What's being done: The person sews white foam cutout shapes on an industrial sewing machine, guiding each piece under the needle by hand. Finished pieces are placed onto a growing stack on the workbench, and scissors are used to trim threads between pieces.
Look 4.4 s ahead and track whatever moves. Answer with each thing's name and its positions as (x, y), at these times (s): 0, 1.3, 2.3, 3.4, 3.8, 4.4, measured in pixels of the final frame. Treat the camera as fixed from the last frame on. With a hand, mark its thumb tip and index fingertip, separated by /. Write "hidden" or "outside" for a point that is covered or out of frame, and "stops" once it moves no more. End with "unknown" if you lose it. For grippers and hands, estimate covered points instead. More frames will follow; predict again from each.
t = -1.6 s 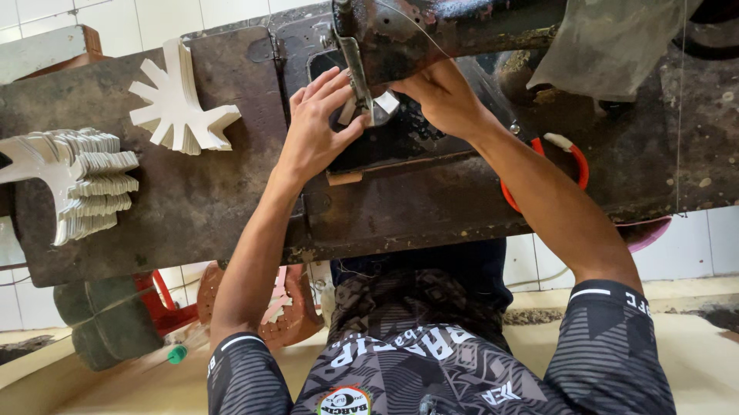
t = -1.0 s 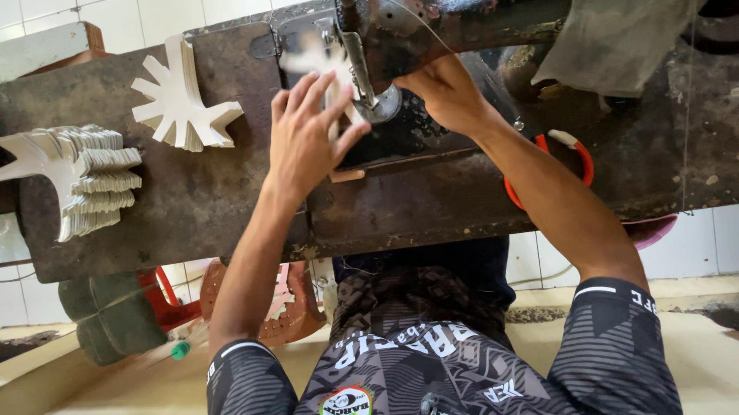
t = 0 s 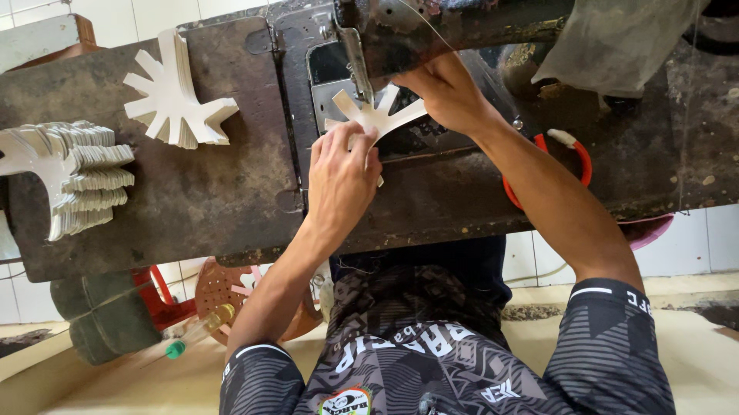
white foam cutout with prongs: (372, 122) (349, 92) (346, 100) (360, 127) (367, 126) (363, 115)
left hand: (372, 153)/(375, 131) (336, 93)/(330, 90) (370, 115)/(362, 79) (402, 156)/(373, 126) (381, 150)/(372, 128) (376, 142)/(370, 118)
right hand: (393, 73)/(383, 59) (396, 76)/(400, 83) (396, 71)/(387, 71) (395, 78)/(383, 55) (395, 76)/(384, 59) (395, 75)/(387, 69)

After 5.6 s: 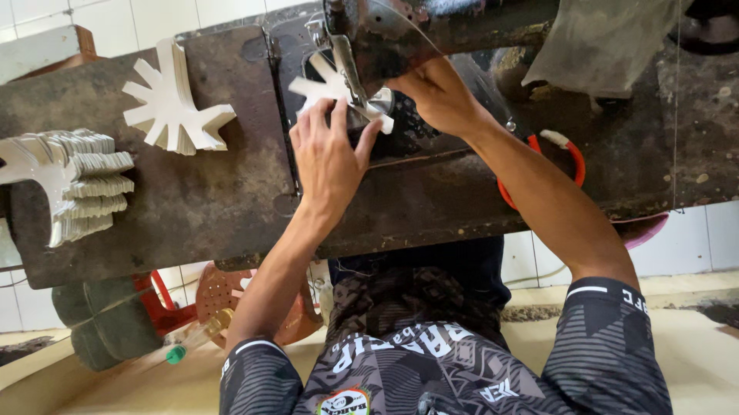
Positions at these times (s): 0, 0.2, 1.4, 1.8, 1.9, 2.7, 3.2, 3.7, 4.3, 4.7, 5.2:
white foam cutout with prongs: (335, 92) (336, 86) hidden (311, 32) (311, 32) (311, 32) (311, 32) (311, 32) (311, 32) outside outside
white foam cutout with prongs: (170, 104) (170, 104) (170, 104) (170, 104) (150, 113) (366, 189) (371, 172) (371, 164) (362, 149) stops
red-handled scissors: (529, 149) (529, 149) (529, 149) (529, 149) (529, 149) (529, 149) (529, 149) (529, 149) (507, 150) (451, 125) (456, 126)
left hand: (370, 122)/(340, 98) (380, 128)/(344, 92) (352, 113)/(354, 84) (298, 100)/(276, 70) (207, 73)/(186, 57) (355, 151)/(344, 134) (356, 132)/(356, 117) (373, 142)/(353, 115) (341, 87)/(339, 72) (358, 51)/(349, 68) (330, 34)/(322, 47)
right hand: (389, 78)/(377, 69) (390, 78)/(380, 70) (702, 14)/(700, 20) (574, 34)/(598, 1) (483, 118)/(496, 88) (398, 128)/(396, 98) (374, 59)/outside (454, 129)/(451, 93) (494, 176)/(510, 124) (426, 152)/(448, 105) (443, 147)/(463, 123)

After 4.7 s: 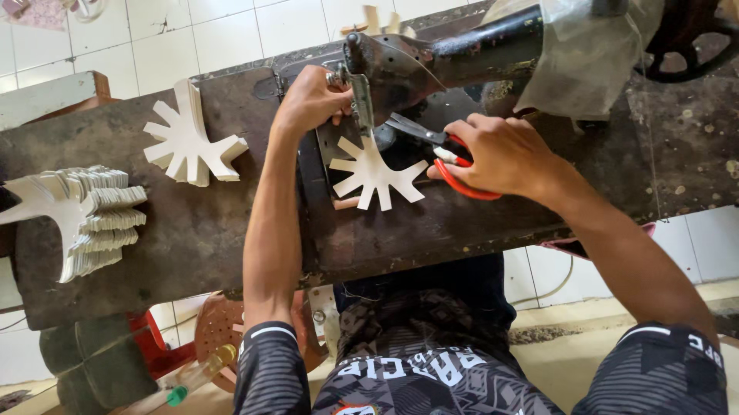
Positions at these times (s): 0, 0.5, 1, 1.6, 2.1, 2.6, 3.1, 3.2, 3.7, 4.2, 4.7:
white foam cutout with prongs: (374, 28) (337, 41) (131, 209) (47, 212) (56, 202) stops
white foam cutout with prongs: (373, 171) (373, 171) (373, 171) (373, 171) (373, 171) (378, 172) (375, 161) (376, 159) (363, 138) (358, 131) (354, 131)
red-handled scissors: (450, 150) (455, 151) (510, 172) stops
left hand: (365, 87)/(357, 102) (343, 73)/(335, 84) (137, 271)/(114, 257) (44, 276)/(24, 261) (282, 203)/(262, 184) (403, 180)/(358, 151) (399, 175)/(357, 143) (398, 173)/(357, 143) (388, 167)/(351, 137) (369, 157)/(350, 123) (373, 149)/(357, 117)
right hand: (433, 173)/(450, 131) (447, 169)/(463, 146) (180, 254)/(147, 239) (59, 233)/(49, 221) (381, 182)/(381, 168) (408, 159)/(398, 138) (392, 150)/(377, 136) stops

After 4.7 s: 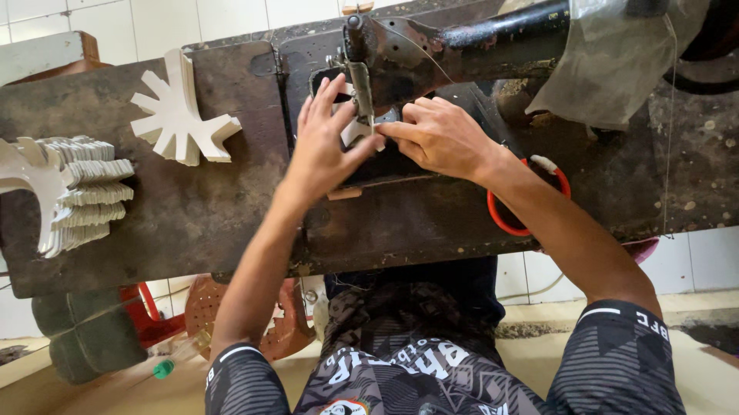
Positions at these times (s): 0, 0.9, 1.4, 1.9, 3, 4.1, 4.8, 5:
white foam cutout with prongs: (353, 120) (345, 90) (343, 83) (341, 82) (319, 95) (342, 160) (339, 148) (336, 140)
left hand: (372, 141)/(357, 105) (367, 133)/(367, 101) (360, 130)/(366, 102) (359, 131)/(365, 105) (353, 132)/(347, 112) (384, 179)/(373, 146) (382, 169)/(376, 147) (378, 166)/(376, 144)
right hand: (396, 142)/(381, 130) (402, 91)/(392, 80) (400, 96)/(390, 88) (397, 96)/(388, 84) (399, 89)/(387, 82) (398, 97)/(390, 83) (400, 99)/(392, 90) (401, 100)/(394, 94)

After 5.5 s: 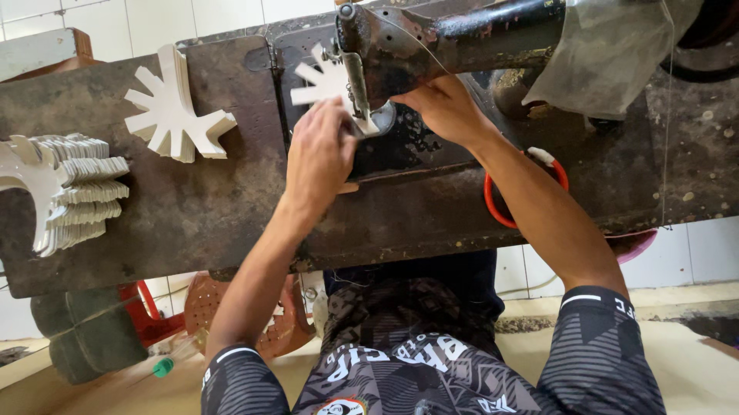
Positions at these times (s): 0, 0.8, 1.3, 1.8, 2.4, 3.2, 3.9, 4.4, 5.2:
white foam cutout with prongs: (330, 84) (324, 125) (380, 158) (374, 144) (364, 135) (352, 106) (337, 84) (357, 145) (363, 129)
left hand: (351, 133)/(351, 110) (366, 152)/(342, 116) (392, 174)/(367, 138) (382, 181)/(392, 148) (403, 168)/(384, 146) (360, 132)/(350, 97) (358, 125)/(350, 101) (398, 182)/(365, 144) (400, 169)/(397, 143)

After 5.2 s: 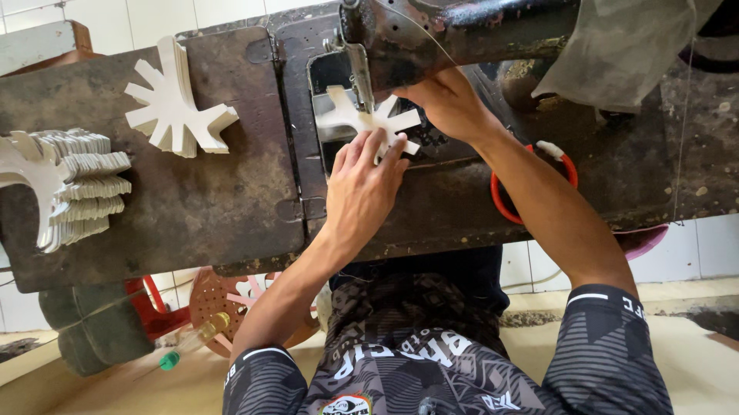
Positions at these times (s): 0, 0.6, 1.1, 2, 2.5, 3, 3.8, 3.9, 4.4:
white foam cutout with prongs: (367, 123) (349, 112) (351, 102) (343, 132) (368, 140) (365, 125) (352, 104) (350, 101) (337, 81)
left hand: (405, 164)/(402, 137) (340, 144)/(341, 116) (369, 126)/(360, 90) (389, 175)/(356, 138) (396, 168)/(390, 141) (409, 169)/(396, 142) (363, 124)/(354, 89) (367, 127)/(355, 91) (364, 119)/(359, 95)

